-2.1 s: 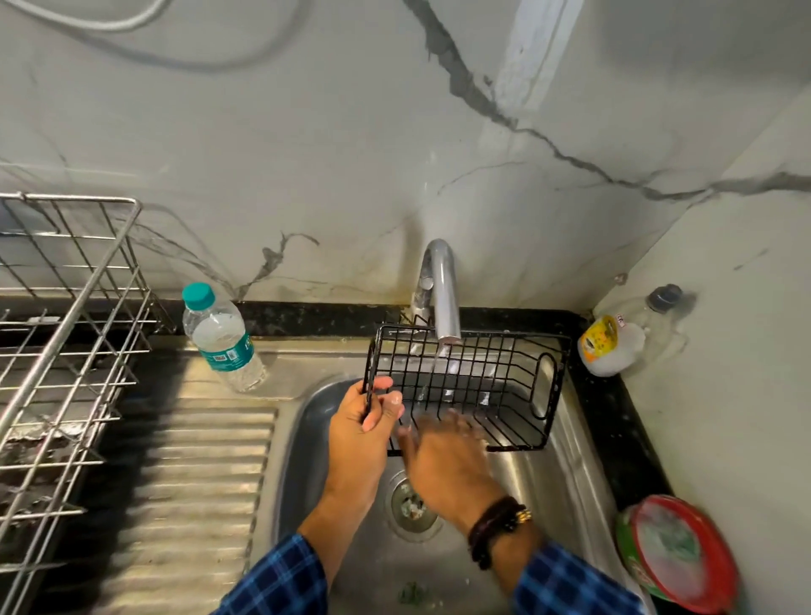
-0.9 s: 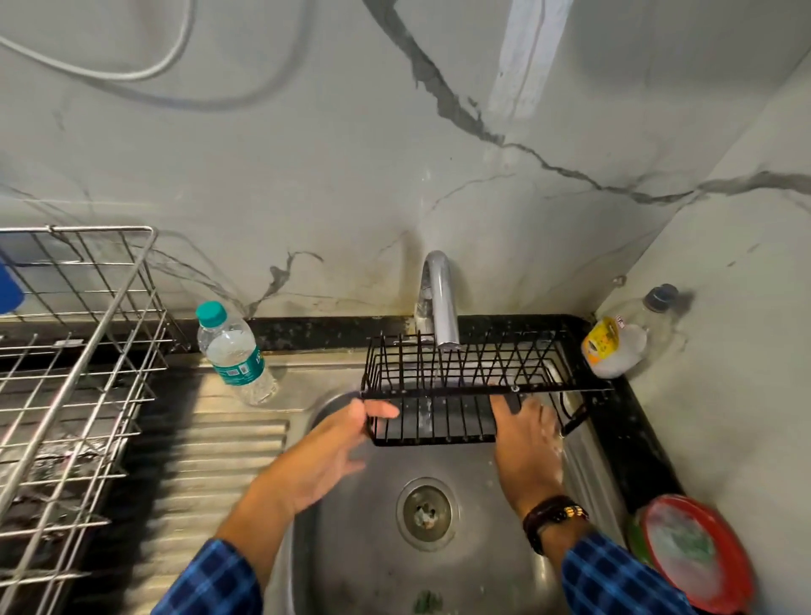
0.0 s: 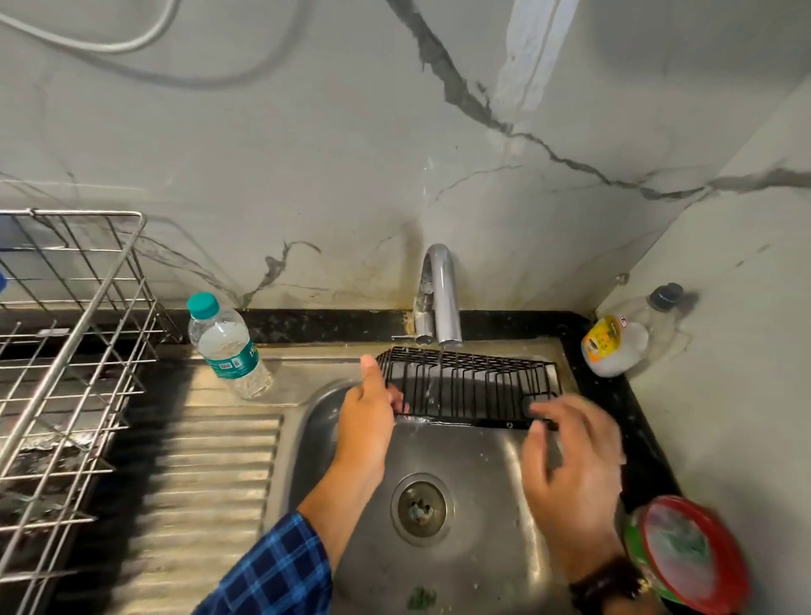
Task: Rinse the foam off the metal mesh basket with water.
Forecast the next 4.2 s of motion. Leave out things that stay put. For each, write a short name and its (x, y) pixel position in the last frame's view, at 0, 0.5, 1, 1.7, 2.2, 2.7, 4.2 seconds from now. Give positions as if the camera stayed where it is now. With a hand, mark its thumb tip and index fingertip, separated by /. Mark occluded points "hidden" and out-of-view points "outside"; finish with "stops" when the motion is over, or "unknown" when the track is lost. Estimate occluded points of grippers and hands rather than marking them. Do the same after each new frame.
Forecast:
black wire mesh basket: (466, 388) (490, 378) (485, 410) (452, 436) (434, 415) (422, 424) (443, 406)
left hand: (366, 351)/(399, 388) (397, 348)/(426, 370) (400, 382)/(412, 428) (386, 414)/(397, 456) (355, 401)/(369, 429) (323, 402)/(333, 403) (342, 376)/(377, 381)
right hand: (542, 423)/(538, 407) (460, 355)/(473, 338) (412, 350)/(418, 345) (406, 391)/(405, 348) (509, 398)/(498, 397) (491, 423)/(496, 389) (386, 407)/(392, 349)

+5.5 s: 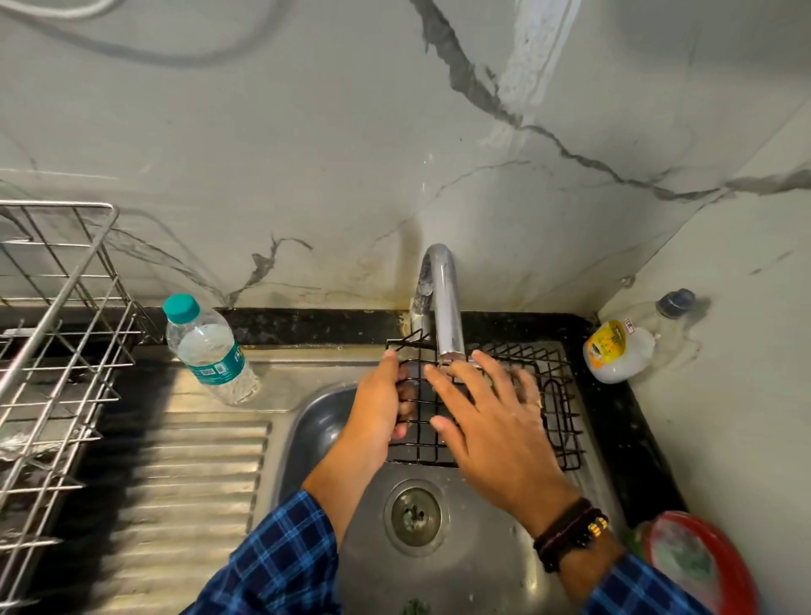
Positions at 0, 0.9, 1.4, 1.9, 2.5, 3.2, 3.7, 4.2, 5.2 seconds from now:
black wire mesh basket: (487, 403) (375, 418) (390, 408) (449, 407) (417, 410) (438, 416) (449, 414) (427, 407) (375, 389)
left hand: (391, 350)/(413, 372) (242, 389)/(286, 388) (271, 393)/(319, 391) (339, 370)/(371, 396) (306, 380)/(336, 385) (345, 403)/(370, 421) (375, 415)/(358, 420) (334, 400)/(352, 391) (265, 402)/(269, 413)
right hand: (438, 418)/(436, 371) (480, 374)/(459, 405) (475, 374)/(469, 393) (529, 375)/(566, 362) (460, 364)/(473, 368) (372, 430)/(391, 438) (393, 522)/(395, 505) (513, 372)/(520, 356) (453, 419)/(442, 401)

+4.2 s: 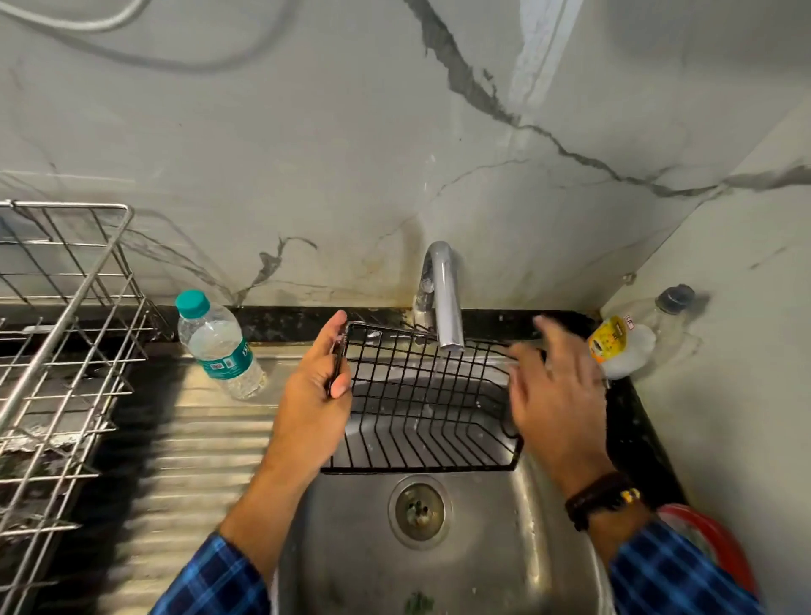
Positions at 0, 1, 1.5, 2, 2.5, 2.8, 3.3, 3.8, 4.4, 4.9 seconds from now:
black wire mesh basket: (428, 399) (378, 381) (384, 366) (378, 372) (398, 373) (408, 365) (492, 359) (539, 373) (528, 424) (517, 429)
left hand: (339, 392)/(355, 383) (272, 393)/(276, 402) (301, 377)/(299, 406) (301, 375)/(296, 400) (321, 379)/(326, 404) (311, 375)/(318, 389) (392, 360)/(402, 323) (444, 376)/(445, 381) (430, 430)/(434, 383) (420, 397)/(425, 380)
right hand: (513, 366)/(520, 351) (455, 413)/(444, 395) (446, 404)/(433, 394) (431, 404)/(416, 417) (431, 417)/(418, 418) (452, 410)/(444, 397) (555, 399)/(571, 395) (624, 412)/(650, 408) (660, 458)/(650, 506) (642, 437)/(643, 495)

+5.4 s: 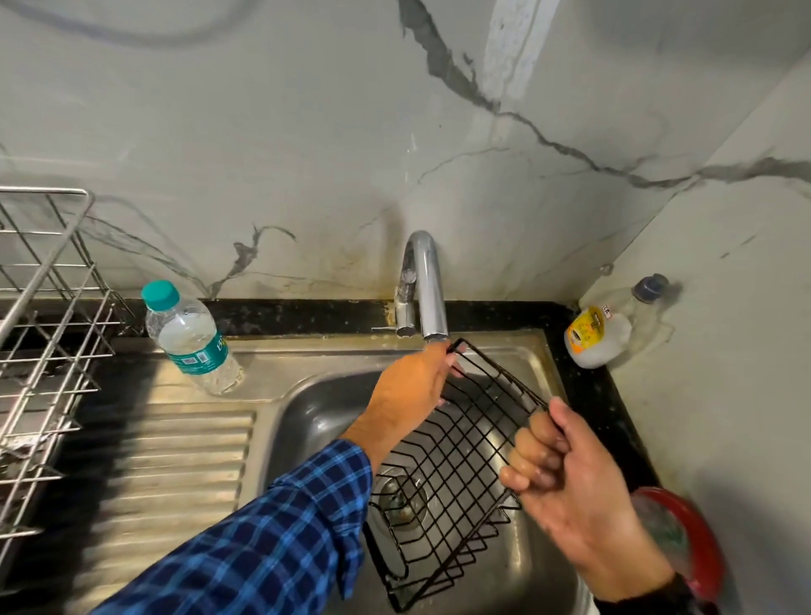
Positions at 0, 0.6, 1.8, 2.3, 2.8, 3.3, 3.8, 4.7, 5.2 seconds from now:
black wire mesh basket: (454, 472) (431, 468) (456, 384) (417, 347) (410, 342) (417, 359) (416, 397) (485, 392) (475, 364)
left hand: (451, 354)/(455, 344) (385, 366)/(410, 367) (376, 397)/(373, 448) (364, 339)/(353, 370) (364, 336)/(342, 363) (380, 366)/(353, 381) (386, 425)/(360, 421) (378, 345)/(402, 362) (385, 341)/(409, 348)
right hand: (556, 399)/(566, 451) (511, 386)/(526, 432) (497, 390)/(500, 363) (372, 441)/(366, 442) (435, 375)/(423, 376) (503, 358)/(494, 342) (467, 378)/(470, 366) (585, 386)/(566, 362) (387, 372)/(386, 326)

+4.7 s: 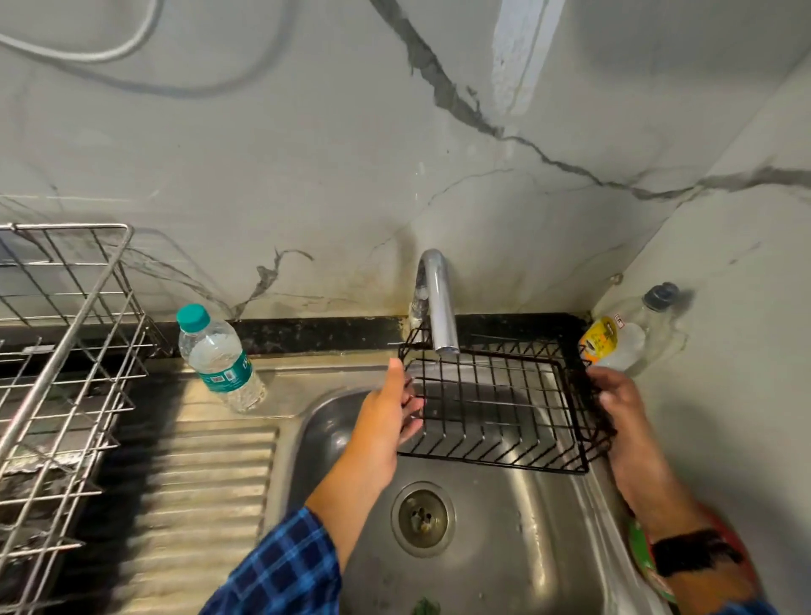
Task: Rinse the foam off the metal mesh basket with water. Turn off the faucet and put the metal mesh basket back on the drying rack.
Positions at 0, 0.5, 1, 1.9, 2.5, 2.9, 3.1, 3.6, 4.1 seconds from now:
black wire mesh basket: (501, 403) (490, 376) (466, 418) (414, 433) (468, 508) (470, 576) (471, 577) (466, 596) (459, 600)
chrome faucet lever: (399, 344) (399, 344) (399, 344) (399, 344) (399, 344) (399, 344) (404, 341) (417, 348) (423, 348)
left hand: (395, 360)/(419, 376) (402, 355)/(425, 362) (369, 403)/(402, 408) (296, 406)/(327, 388) (313, 416)/(339, 437) (398, 361)/(405, 360) (403, 357)/(414, 355) (399, 360)/(413, 340) (393, 380)/(425, 324)
right hand: (600, 395)/(580, 372) (406, 385)/(403, 342) (385, 389)/(405, 359) (509, 398)/(495, 411) (551, 517)/(545, 524) (555, 559)/(548, 576) (555, 565)/(548, 584) (545, 584)/(541, 594) (552, 605)/(547, 611)

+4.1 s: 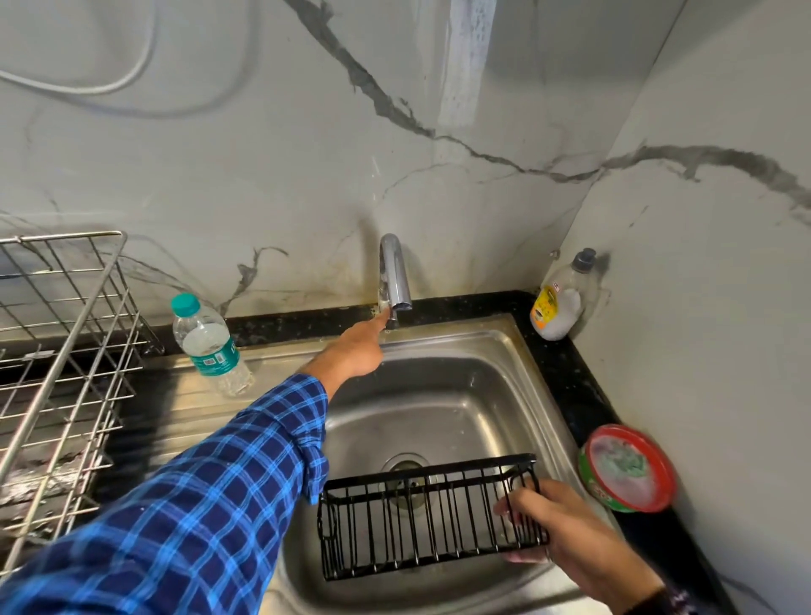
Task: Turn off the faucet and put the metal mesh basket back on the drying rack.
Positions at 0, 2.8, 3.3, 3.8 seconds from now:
black wire mesh basket: (431, 516) hidden outside outside
chrome faucet lever: (388, 317) hidden (132, 441) (132, 441)

